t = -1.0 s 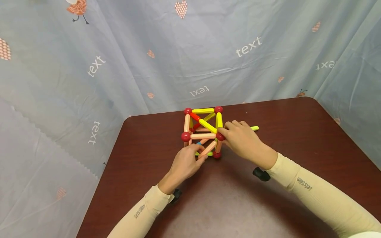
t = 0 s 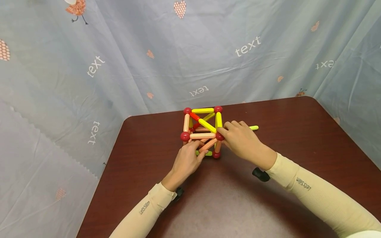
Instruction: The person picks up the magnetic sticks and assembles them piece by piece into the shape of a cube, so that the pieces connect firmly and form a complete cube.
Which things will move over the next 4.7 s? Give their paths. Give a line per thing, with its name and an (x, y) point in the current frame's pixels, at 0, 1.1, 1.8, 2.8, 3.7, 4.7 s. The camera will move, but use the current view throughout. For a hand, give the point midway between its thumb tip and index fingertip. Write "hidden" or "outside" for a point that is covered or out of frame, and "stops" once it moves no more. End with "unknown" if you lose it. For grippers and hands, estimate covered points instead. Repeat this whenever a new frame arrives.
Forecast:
yellow-green magnetic stick: (252, 128) hidden (253, 134) (210, 155) (193, 165) (196, 161)
left hand: (198, 149) (182, 137) stops
right hand: (212, 138) (232, 125) (243, 133) (206, 151) (189, 161) (191, 157)

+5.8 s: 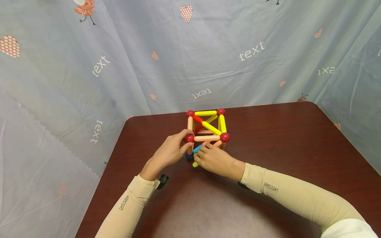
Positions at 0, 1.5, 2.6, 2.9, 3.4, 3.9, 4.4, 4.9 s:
yellow-green magnetic stick: (198, 163) (190, 182) (197, 165) (196, 164) (196, 162) (194, 158) (190, 156) (188, 156)
right hand: (193, 159) (183, 178) (191, 160) (191, 159) (191, 159) (191, 156) (190, 154) (188, 152)

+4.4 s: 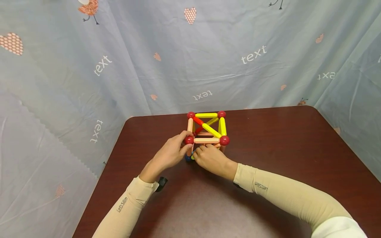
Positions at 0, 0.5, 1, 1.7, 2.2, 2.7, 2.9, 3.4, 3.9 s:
left hand: (185, 141) (183, 141) (182, 141) (179, 141) (180, 142) (187, 149) (179, 137) (178, 130) unknown
right hand: (191, 155) (189, 154) (188, 152) (185, 153) (192, 154) (220, 140) (222, 138) (223, 134) unknown

